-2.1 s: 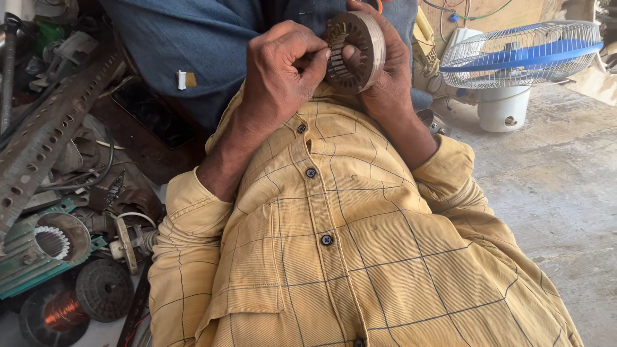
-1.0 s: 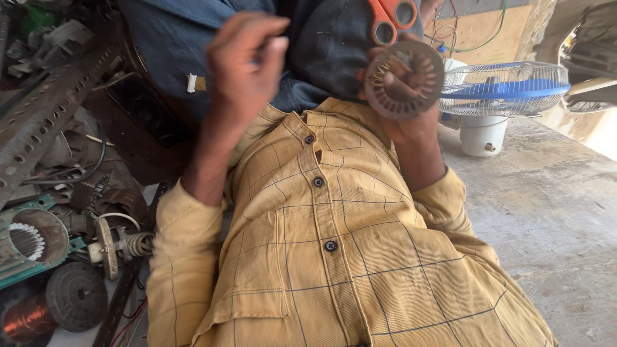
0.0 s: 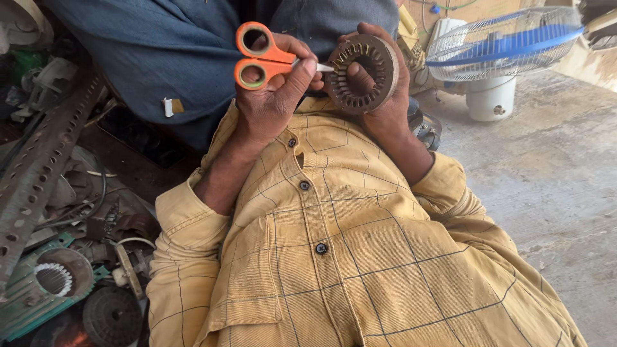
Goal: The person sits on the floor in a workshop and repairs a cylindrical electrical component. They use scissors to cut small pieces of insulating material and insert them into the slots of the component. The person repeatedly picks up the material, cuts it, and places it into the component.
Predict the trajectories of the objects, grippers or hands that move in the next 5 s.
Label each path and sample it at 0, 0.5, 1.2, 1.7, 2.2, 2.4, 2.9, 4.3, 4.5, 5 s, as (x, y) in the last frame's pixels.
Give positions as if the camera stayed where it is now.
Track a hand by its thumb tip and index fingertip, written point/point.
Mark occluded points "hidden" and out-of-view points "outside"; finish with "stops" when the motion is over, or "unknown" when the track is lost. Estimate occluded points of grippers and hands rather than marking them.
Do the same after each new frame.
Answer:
slotted metal stator ring: (362, 74) (355, 73) (367, 67) (369, 72) (365, 70) (361, 76) (347, 71) (353, 77) (358, 76) (358, 67)
orange-handled scissors: (275, 61) (296, 64) (285, 52) (290, 54) (252, 41) (290, 54) (305, 43) (261, 57) (269, 68) (289, 53)
left hand: (309, 61)/(305, 53) (325, 63)/(321, 60) (312, 57)/(309, 50) (322, 58)/(316, 53) (288, 45)/(284, 37) (319, 60)/(315, 52) (337, 53)/(333, 52) (301, 62)/(295, 44) (310, 76)/(304, 62) (318, 62)/(314, 56)
right hand: (351, 68)/(364, 26) (347, 68)/(360, 32) (351, 70)/(366, 33) (350, 71)/(364, 32) (349, 74)/(360, 36) (350, 76)/(359, 40) (350, 70)/(358, 39) (355, 75)/(342, 43) (352, 71)/(343, 39) (349, 67)/(346, 39)

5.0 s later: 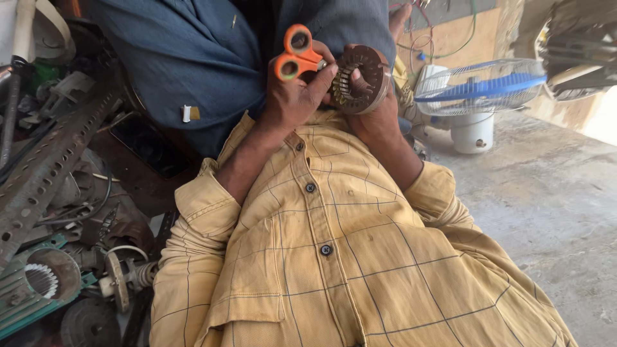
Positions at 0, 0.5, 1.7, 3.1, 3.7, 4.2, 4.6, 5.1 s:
slotted metal stator ring: (361, 79) (364, 84) (349, 91) stops
orange-handled scissors: (305, 58) (295, 66) (390, 33) (381, 75) (332, 114) (327, 106) (319, 116) (317, 116)
small olive-yellow insulation paper piece: hidden hidden hidden outside (272, 75) (291, 73) stops
left hand: (332, 66)/(328, 60) (326, 75)/(323, 64) outside outside (262, 69)/(251, 57) (291, 75)/(282, 64) (293, 71)/(287, 66) (293, 70)/(287, 66)
right hand: (357, 73)/(355, 50) (359, 73)/(357, 48) (381, 60)/(385, 37) (396, 104)/(382, 43) (329, 145)/(321, 95) (330, 140)/(314, 90) (328, 150)/(308, 102) (324, 149)/(305, 99)

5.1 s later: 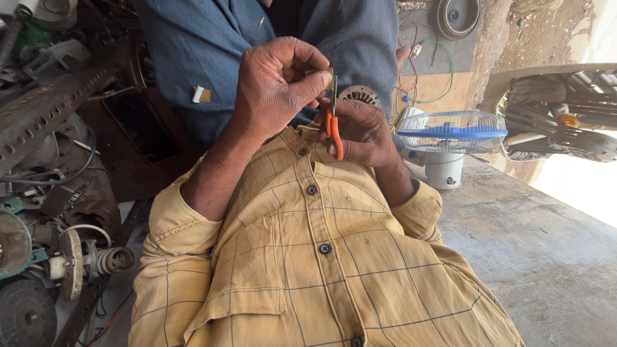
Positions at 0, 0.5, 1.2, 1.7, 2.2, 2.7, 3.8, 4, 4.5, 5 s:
orange-handled scissors: (334, 120) (333, 120) (333, 119) (356, 103) (334, 114) (333, 113) (331, 109) (332, 108) (364, 51) (385, 63)
small olive-yellow insulation paper piece: (329, 75) (329, 75) (329, 83) (321, 72) (326, 71) (328, 69) (326, 76) (321, 80) (327, 84) (329, 89)
left hand: (328, 72)/(323, 66) (328, 74)/(324, 68) (329, 78)/(326, 73) (320, 66)/(319, 53) (326, 65)/(312, 50) (327, 63)/(312, 50) (326, 70)/(314, 54) (321, 75)/(310, 59) (324, 74)/(328, 65) (337, 78)/(338, 58)
right hand: (333, 153)/(326, 102) (329, 154)/(324, 102) (332, 145)/(326, 103) (344, 131)/(348, 85) (335, 149)/(327, 97) (332, 148)/(325, 95) (329, 135)/(326, 94) (329, 133)/(328, 92) (365, 70)/(368, 64) (345, 85)/(344, 67)

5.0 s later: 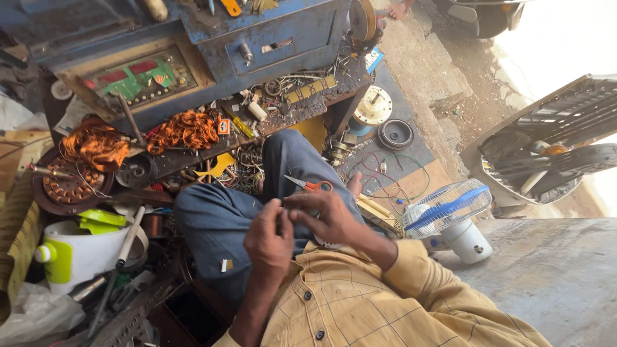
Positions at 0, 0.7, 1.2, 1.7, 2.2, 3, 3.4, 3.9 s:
small olive-yellow insulation paper piece: (290, 219) (297, 221) (304, 222) (305, 221) (303, 220) (300, 222) stops
left hand: (286, 212)/(277, 202) (296, 224)/(294, 220) (300, 223)/(299, 218) (303, 221)/(301, 218) (302, 221)/(299, 219) (292, 219)/(293, 222) (292, 223)/(292, 215) (298, 225)/(297, 219)
right hand: (299, 212)/(294, 202) (301, 221)/(302, 216) (307, 220)/(305, 221) (311, 219)/(310, 217) (307, 219)/(308, 216) (307, 219)/(303, 222) (301, 225)/(302, 222) (305, 225)/(304, 226)

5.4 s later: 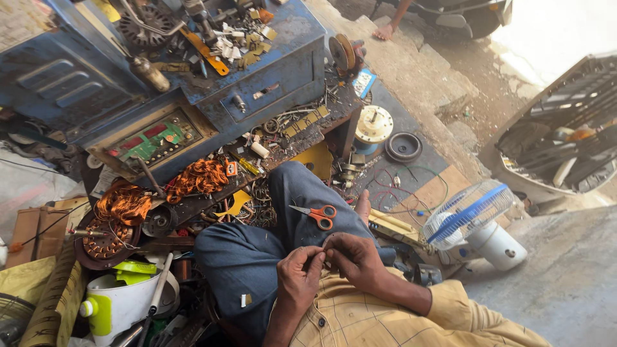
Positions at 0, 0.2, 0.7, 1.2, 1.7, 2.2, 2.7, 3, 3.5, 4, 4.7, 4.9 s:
small olive-yellow insulation paper piece: (324, 252) (325, 250) (316, 253) (307, 257) (307, 266) hidden hidden hidden hidden (300, 259) (312, 250) (313, 253)
left hand: (323, 253)/(321, 251) (324, 254)/(321, 252) (315, 257)/(313, 252) (302, 260)/(301, 257) (299, 264)/(301, 265) outside outside outside outside (296, 263)/(288, 259) (304, 263)/(302, 255) (307, 265)/(307, 254)
right hand: (330, 252)/(327, 254) (331, 251)/(327, 252) (325, 250)/(324, 249) (313, 256)/(312, 253) (310, 261)/(309, 260) (313, 324)/(307, 313) outside/(303, 341) outside/(299, 344) (309, 311)/(295, 297) (310, 257)/(313, 252) (322, 246)/(321, 241) (322, 250)/(319, 241)

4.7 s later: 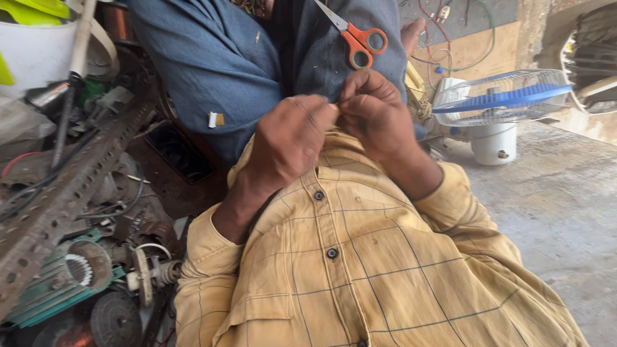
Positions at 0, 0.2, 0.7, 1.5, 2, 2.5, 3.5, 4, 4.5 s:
slotted metal stator ring: (355, 98) (355, 98) (355, 98) (371, 93) (360, 88) (354, 91) stops
small olive-yellow insulation paper piece: (337, 108) (337, 114) (338, 104) (325, 98) (334, 102) (333, 91) (334, 95) stops
left hand: (321, 123)/(326, 113) (324, 127)/(333, 115) (335, 117)/(333, 97) (324, 104)/(318, 94) (330, 103)/(327, 98) (331, 93)/(330, 87) (329, 98)/(328, 90) (328, 96)/(324, 94) (331, 96)/(327, 96)
right hand: (349, 105)/(352, 99) (349, 112)/(351, 99) (341, 114)/(345, 108) (369, 117)/(374, 63) (384, 110)/(375, 50) (370, 119)/(368, 57) (367, 120)/(366, 60) stops

